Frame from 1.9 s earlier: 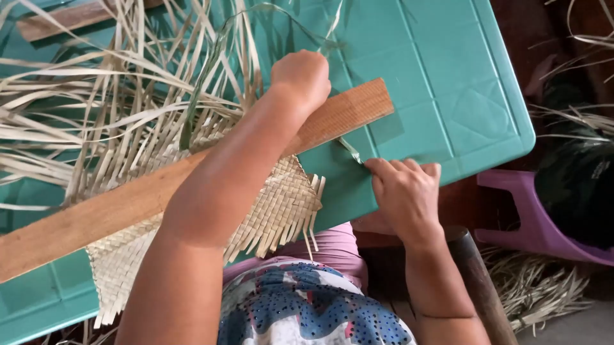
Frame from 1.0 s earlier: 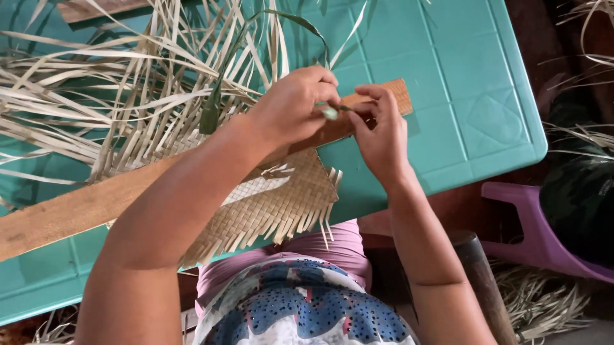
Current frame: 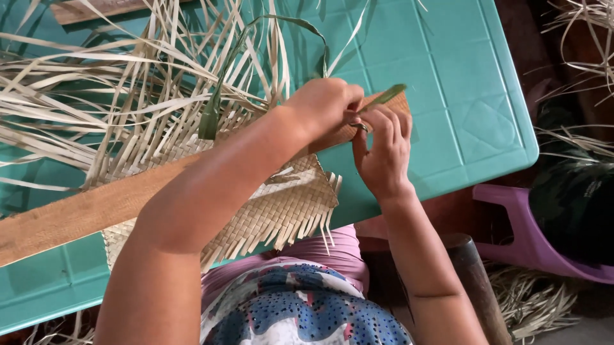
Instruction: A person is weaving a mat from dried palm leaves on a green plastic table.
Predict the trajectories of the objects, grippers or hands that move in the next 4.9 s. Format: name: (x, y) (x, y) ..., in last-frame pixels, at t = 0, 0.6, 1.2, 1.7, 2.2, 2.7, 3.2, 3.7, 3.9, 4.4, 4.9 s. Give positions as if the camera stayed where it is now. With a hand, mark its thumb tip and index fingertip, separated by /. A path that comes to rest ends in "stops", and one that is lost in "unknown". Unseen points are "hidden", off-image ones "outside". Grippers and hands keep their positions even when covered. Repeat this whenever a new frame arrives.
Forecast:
green tying strip: (361, 123) (355, 120) (348, 126) (350, 136) (344, 132) (344, 128) (343, 127) (348, 131) (347, 131) (345, 121) (342, 120)
left hand: (359, 120)/(350, 112) (349, 124)/(341, 114) (305, 78)/(326, 85) (358, 110)/(344, 104) (356, 101)/(350, 103) (346, 97)/(339, 102) (351, 107)/(340, 111) (349, 119)/(343, 112) (349, 119)/(345, 110) (347, 113)/(345, 110) (345, 107)/(343, 105)
right hand: (363, 123)/(363, 110) (347, 124)/(359, 111) (351, 151)/(353, 153) (354, 150)/(352, 146) (344, 149)/(341, 149) (348, 155)/(347, 155) (352, 149)/(351, 151) (352, 165)/(355, 130) (351, 143)/(349, 133) (348, 121)/(338, 122) (343, 137)/(338, 142)

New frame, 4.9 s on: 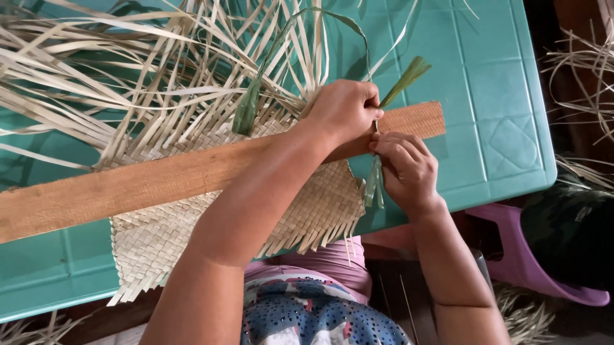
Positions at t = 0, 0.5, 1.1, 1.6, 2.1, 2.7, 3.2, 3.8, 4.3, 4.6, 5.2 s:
long wooden slat: (201, 172) (201, 172) (201, 172) (201, 172) (201, 172) (201, 172) (201, 172) (201, 172) (211, 170) (219, 168) (232, 169)
green tying strip: (376, 127) (380, 119) (396, 121) (383, 116) (382, 126) (380, 125) (378, 123) (378, 121) (382, 89) stops
left hand: (378, 113)/(376, 111) (376, 116)/(372, 112) (389, 124)/(398, 123) (380, 114)/(377, 117) (375, 125)/(373, 130) (375, 121)/(372, 134) (371, 112)/(369, 114) (360, 104)/(368, 109) (326, 104)/(331, 112) (326, 105)/(336, 125) (321, 106)/(317, 123)
right hand: (378, 145)/(373, 149) (383, 116)/(404, 114) (381, 121)/(384, 120) (385, 118)/(403, 112) (381, 133)/(402, 130) (370, 132)/(385, 137) (384, 133)/(385, 140) (382, 147)/(383, 144) (358, 180)/(354, 121) (352, 164)/(356, 120) (354, 158)/(348, 120)

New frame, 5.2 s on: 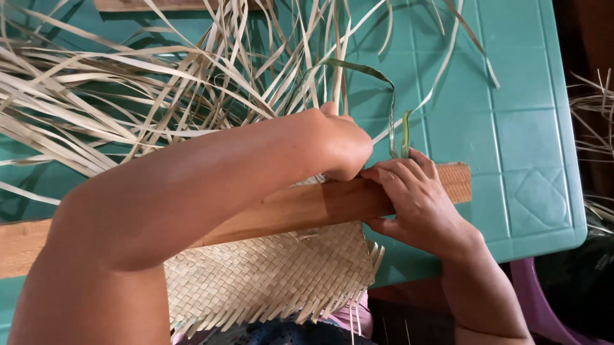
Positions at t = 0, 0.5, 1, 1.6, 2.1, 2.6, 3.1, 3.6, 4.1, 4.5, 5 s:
long wooden slat: (235, 218) (242, 218) (242, 217) (232, 215) (227, 212) (224, 212) (243, 194) (226, 201) (225, 211) (216, 215) (210, 216)
partly woven palm leaf mat: (264, 244) (264, 244) (264, 244) (264, 244) (264, 244) (264, 244) (264, 244) (264, 244) (211, 249) (202, 244) (195, 248)
green tying strip: (406, 146) (406, 146) (406, 146) (406, 146) (406, 146) (406, 146) (406, 146) (408, 178) (335, 217) (300, 189) (299, 178)
left hand: (339, 156)/(333, 172) (338, 162)/(332, 177) (338, 160)/(334, 173) (336, 181)/(347, 177) (351, 212)/(360, 172) (351, 213)/(360, 173) (180, 236)/(184, 219) (113, 272)/(103, 196) (108, 255)/(101, 199) (98, 275)/(111, 198) (84, 259)/(105, 211)
right hand: (370, 214)/(368, 174) (370, 209)/(367, 173) (363, 217)/(366, 174) (363, 225)/(365, 180) (365, 221)/(364, 178) (365, 225)/(362, 176) (381, 213)/(360, 168) (389, 209)/(367, 160) (177, 247)/(161, 203) (174, 255)/(148, 205) (166, 258)/(131, 229)

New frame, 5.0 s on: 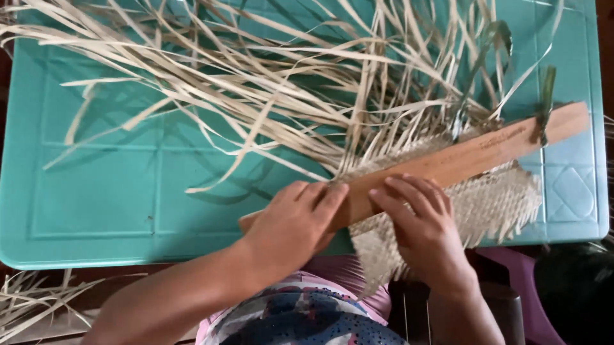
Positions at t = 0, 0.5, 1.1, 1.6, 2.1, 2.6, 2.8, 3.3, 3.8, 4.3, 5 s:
long wooden slat: (422, 174) (422, 173) (429, 170) (438, 175) (424, 180) (424, 180) (425, 180) (418, 187) (434, 183) stops
green tying strip: (499, 27) (499, 36) (330, 207) (301, 234) (290, 236) (285, 260) (270, 257) (257, 196) (292, 172) (305, 163) (324, 205)
left hand: (333, 228)/(345, 186) (327, 232)/(343, 188) (326, 224)/(344, 200) (305, 225)/(303, 218) (227, 187)/(187, 138) (227, 248)/(228, 235) (212, 254)/(206, 246) (247, 201)/(232, 191) (287, 185)/(280, 180) (298, 163)/(301, 141) (323, 199)/(328, 198)
right hand: (401, 213)/(378, 194) (459, 98)/(475, 100) (361, 237)/(332, 216) (349, 255)/(330, 243) (360, 254)/(354, 240) (295, 254)/(295, 233) (300, 245)/(267, 204) (303, 245)/(271, 209) (354, 265)/(369, 237) (354, 252)/(365, 247) (326, 220)/(330, 213)

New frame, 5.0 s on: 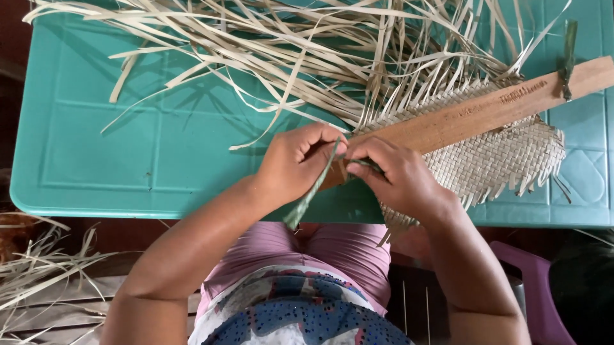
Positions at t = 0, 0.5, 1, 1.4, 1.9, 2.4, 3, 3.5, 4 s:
green tying strip: (342, 153) (348, 152) (350, 147) (354, 164) (343, 160) (337, 160) (339, 162) (346, 158) (361, 156)
left hand: (342, 142)/(346, 141) (351, 180)/(358, 184) (357, 180)/(349, 188) (368, 180)/(363, 174) (352, 111)/(348, 112) (353, 129)/(328, 136) (360, 133)/(344, 144) (363, 131)/(343, 140) (362, 176)/(348, 171)
right hand: (344, 165)/(348, 159) (342, 146)/(344, 141) (369, 134)/(372, 106) (351, 185)/(356, 163) (342, 171)/(353, 164) (340, 177)/(350, 171) (340, 176)/(347, 172) (343, 174)/(351, 172) (353, 174)/(358, 174)

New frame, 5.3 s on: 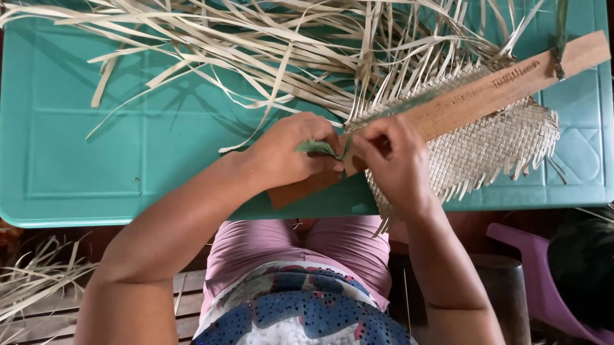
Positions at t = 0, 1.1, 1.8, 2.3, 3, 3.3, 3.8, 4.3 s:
left hand: (344, 165)/(334, 150) (341, 150)/(338, 144) (346, 157)/(343, 148) (343, 141)/(340, 139) (333, 131)/(322, 130) (327, 135)/(320, 130) (317, 129)/(323, 133) (311, 134)/(321, 130)
right hand: (355, 139)/(369, 138) (337, 182)/(349, 148) (342, 158)/(344, 156) (334, 161)/(343, 147) (361, 219)/(352, 222) (353, 214)/(348, 220) (324, 189)/(346, 198) (336, 183)/(359, 200)

